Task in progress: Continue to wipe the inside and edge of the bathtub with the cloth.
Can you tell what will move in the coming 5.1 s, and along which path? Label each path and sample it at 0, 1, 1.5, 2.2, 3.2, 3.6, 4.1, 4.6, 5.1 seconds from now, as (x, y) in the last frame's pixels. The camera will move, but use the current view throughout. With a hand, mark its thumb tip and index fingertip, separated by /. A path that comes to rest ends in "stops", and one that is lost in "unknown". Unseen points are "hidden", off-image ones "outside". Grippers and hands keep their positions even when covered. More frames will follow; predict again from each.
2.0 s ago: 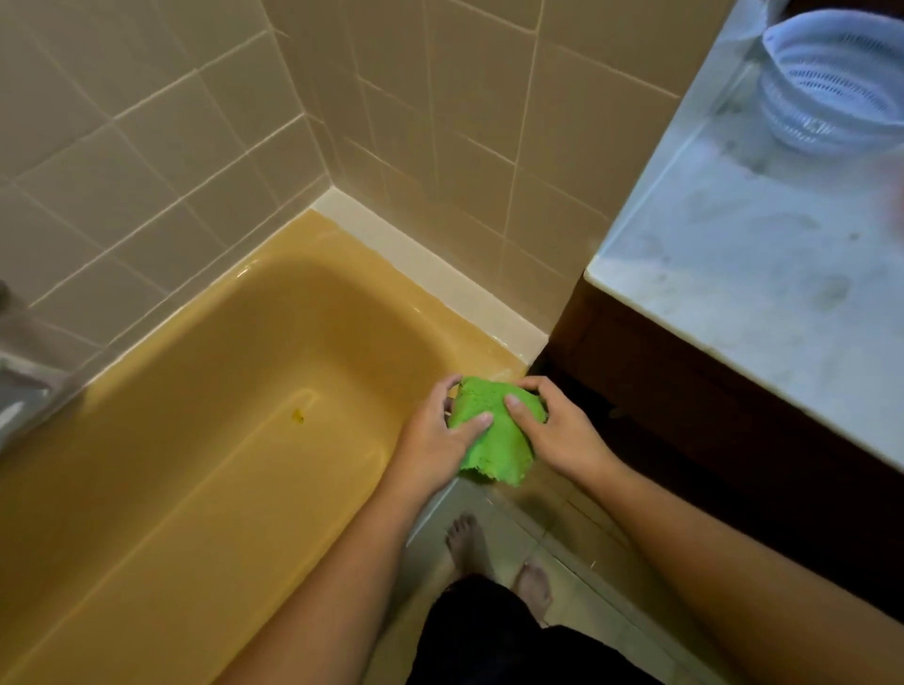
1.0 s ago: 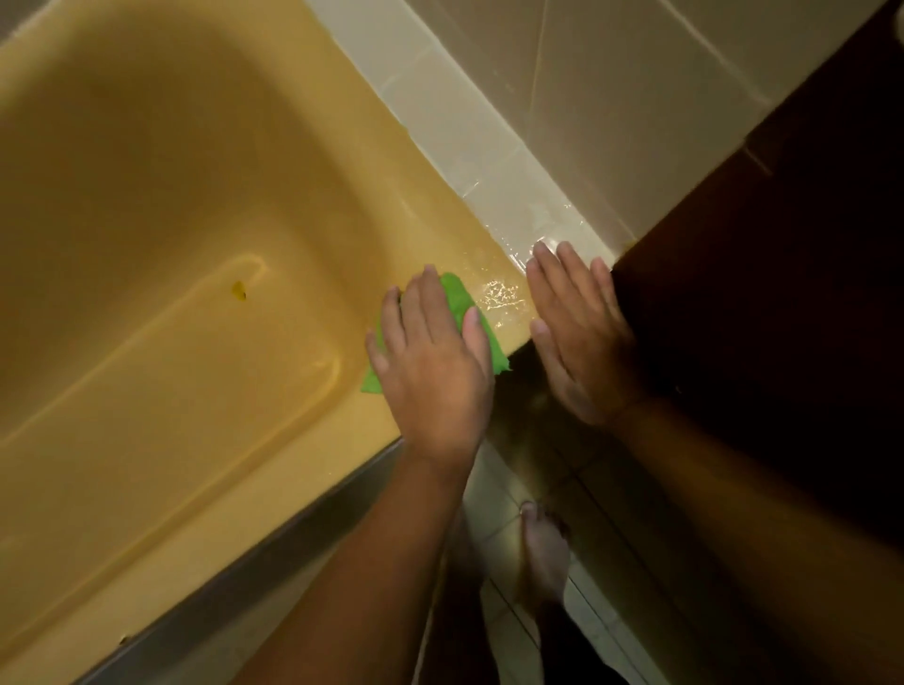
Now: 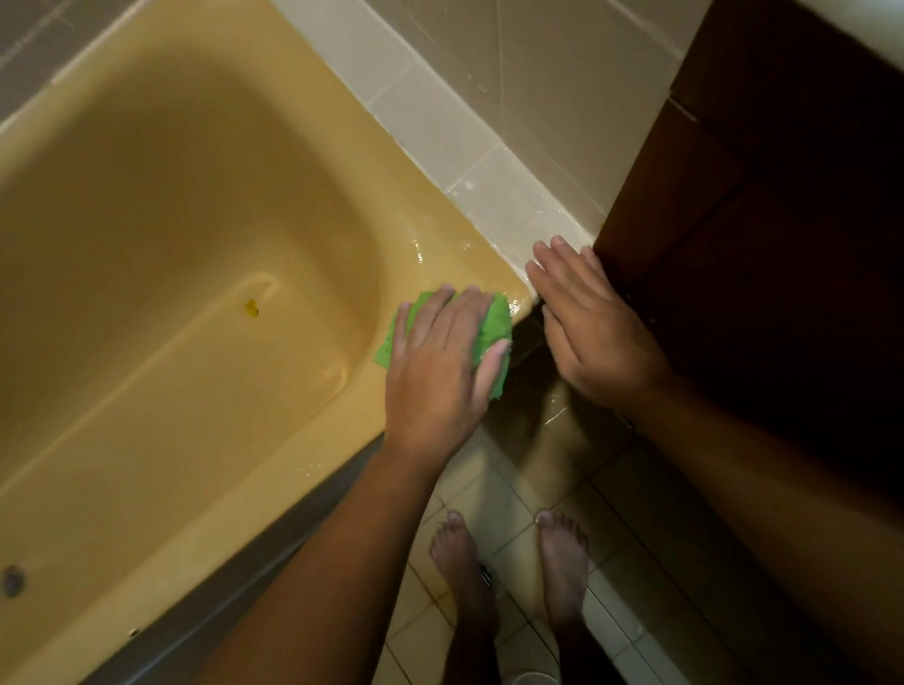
green cleaning cloth: (452, 339) (460, 239) (451, 248) (470, 327) (437, 260) (400, 191) (343, 123) (286, 58) outside
left hand: (497, 338)/(482, 299) (485, 216)/(465, 191) (477, 228)/(460, 202) (504, 320)/(499, 277) (448, 234)/(437, 209) (407, 163)/(400, 141) (347, 95)/(345, 75) (287, 27)/(286, 11) outside
right hand: (557, 305)/(536, 258) (550, 310)/(530, 255) (555, 314)/(531, 255) (551, 305)/(532, 255) (473, 285)/(478, 224) (414, 269)/(449, 195) (344, 189)/(381, 113) (286, 123)/(322, 48) (238, 73)/outside

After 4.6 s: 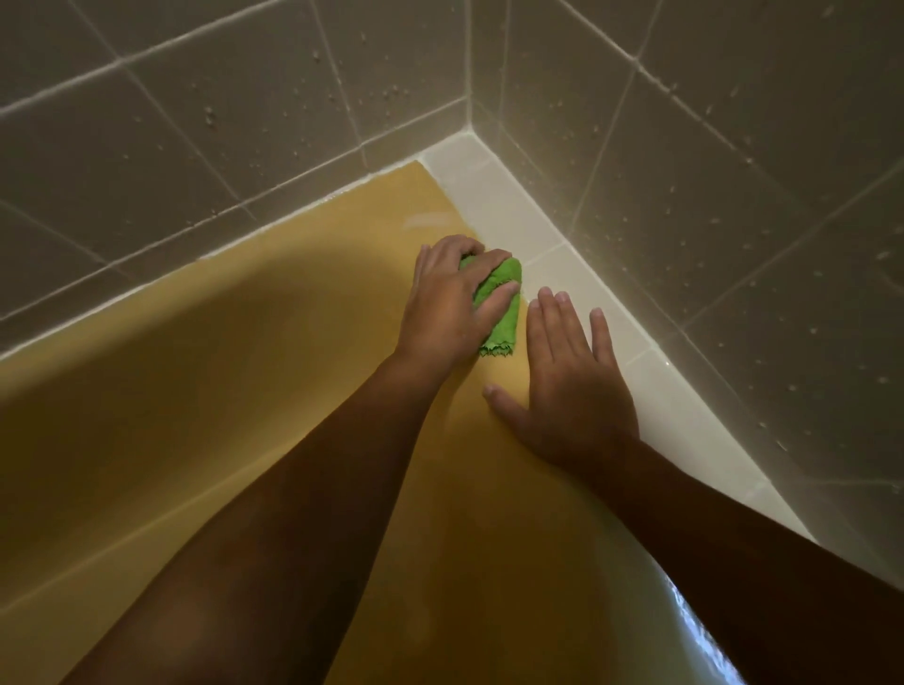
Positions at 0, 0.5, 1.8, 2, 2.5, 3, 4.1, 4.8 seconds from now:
green cleaning cloth: (492, 302) (429, 211) (404, 187) (373, 210) (375, 208) (261, 264) (35, 378) outside
left hand: (509, 282)/(501, 256) (442, 184)/(431, 161) (423, 165)/(414, 149) (382, 182)/(369, 164) (389, 178)/(379, 163) (266, 242)/(248, 224) (29, 359)/(2, 341) outside
right hand: (488, 380)/(537, 304) (433, 306)/(483, 229) (407, 272)/(444, 200) (408, 276)/(445, 197) (391, 263)/(420, 182) (313, 249)/(336, 193) (105, 353)/(85, 304) outside

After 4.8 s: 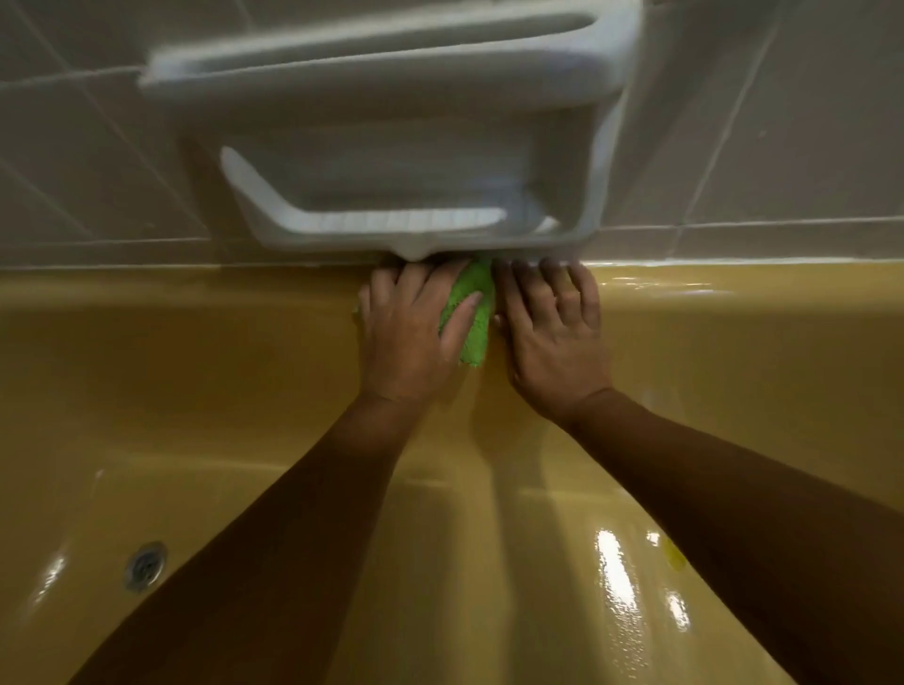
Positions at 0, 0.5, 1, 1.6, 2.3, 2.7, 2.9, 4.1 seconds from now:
green cleaning cloth: (463, 308) (310, 306) (265, 237) (360, 215) (453, 217) (545, 235) (500, 265) (148, 158)
left hand: (467, 296)/(451, 259) (313, 287)/(301, 268) (241, 221)/(238, 194) (361, 199)/(350, 201) (466, 177)/(446, 184) (560, 184)/(546, 179) (515, 194)/(536, 165) (116, 154)/(92, 113)
right hand: (508, 307)/(521, 256) (410, 327)/(404, 263) (436, 307)/(464, 226) (493, 349)/(496, 232) (571, 320)/(548, 212) (700, 214)/(669, 136) (527, 118)/(525, 43) (232, 49)/(282, 96)

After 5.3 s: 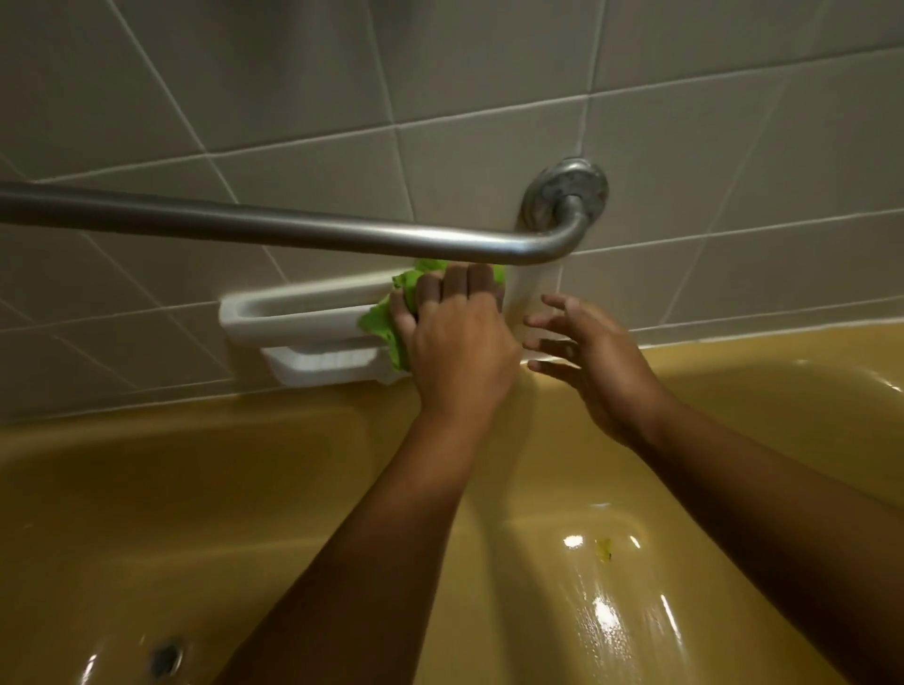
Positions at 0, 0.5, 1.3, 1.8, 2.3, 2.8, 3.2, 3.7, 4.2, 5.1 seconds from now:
green cleaning cloth: (417, 304) (525, 432) (436, 504) (425, 440) (401, 403) (387, 405) (339, 409) (363, 415) (416, 453) (248, 417)
left hand: (491, 304)/(481, 280) (530, 404)/(524, 369) (423, 501)/(415, 486) (409, 428)/(395, 425) (394, 397)/(388, 391) (301, 423)/(296, 401) (281, 428)/(263, 396) (276, 424)/(262, 392) (278, 425)/(265, 395) (208, 441)/(197, 399)
right hand: (570, 301)/(543, 294) (551, 387)/(530, 379) (453, 483)/(466, 474) (448, 434)/(460, 418) (414, 427)/(411, 386) (385, 417)/(392, 374) (337, 423)/(344, 384) (352, 430)/(381, 401) (424, 456)/(435, 462) (241, 430)/(245, 393)

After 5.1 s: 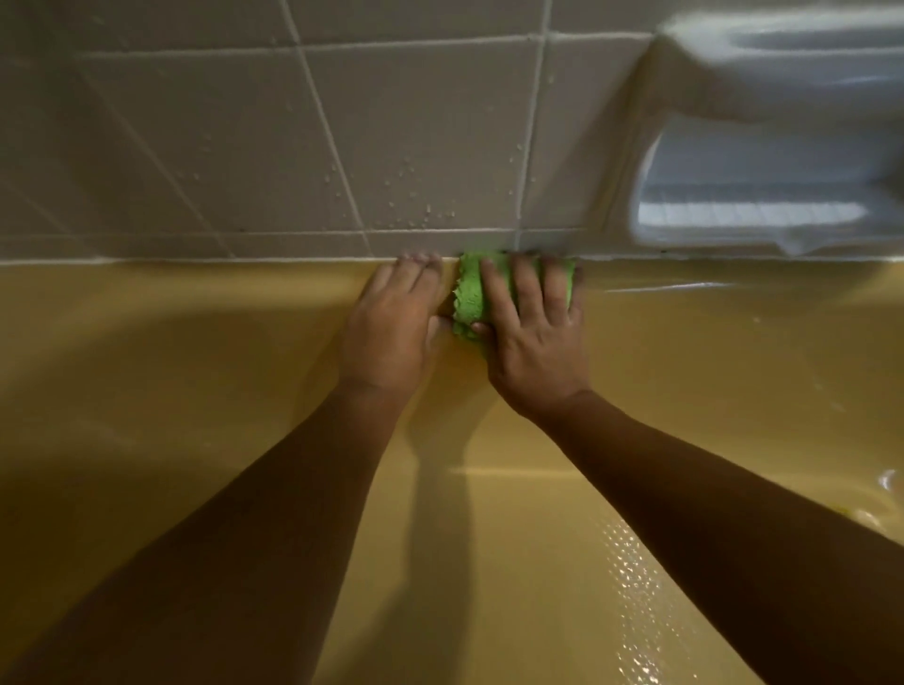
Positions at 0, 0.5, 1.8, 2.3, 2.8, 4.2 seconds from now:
green cleaning cloth: (501, 292) (335, 292) outside outside outside outside
left hand: (435, 321)/(428, 258) (249, 326)/(221, 264) outside (8, 449)/outside outside outside
right hand: (488, 311)/(502, 256) (322, 312)/(327, 255) outside outside outside outside

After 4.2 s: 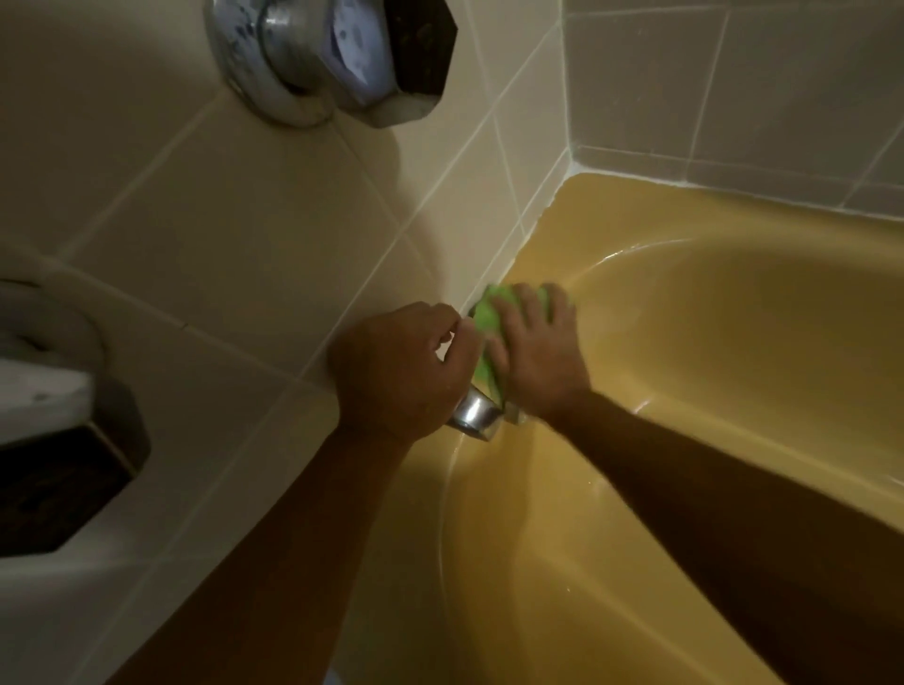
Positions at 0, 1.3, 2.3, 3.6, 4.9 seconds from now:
green cleaning cloth: (501, 328) (395, 573) (372, 666) (388, 591) (417, 643)
left hand: (454, 307)/(436, 351) (446, 376)/(457, 363) (331, 579)/(356, 538) (417, 583)/(423, 536) (459, 663)/(466, 605)
right hand: (484, 334)/(499, 296) (377, 597)/(375, 541) outside/(357, 606) outside outside

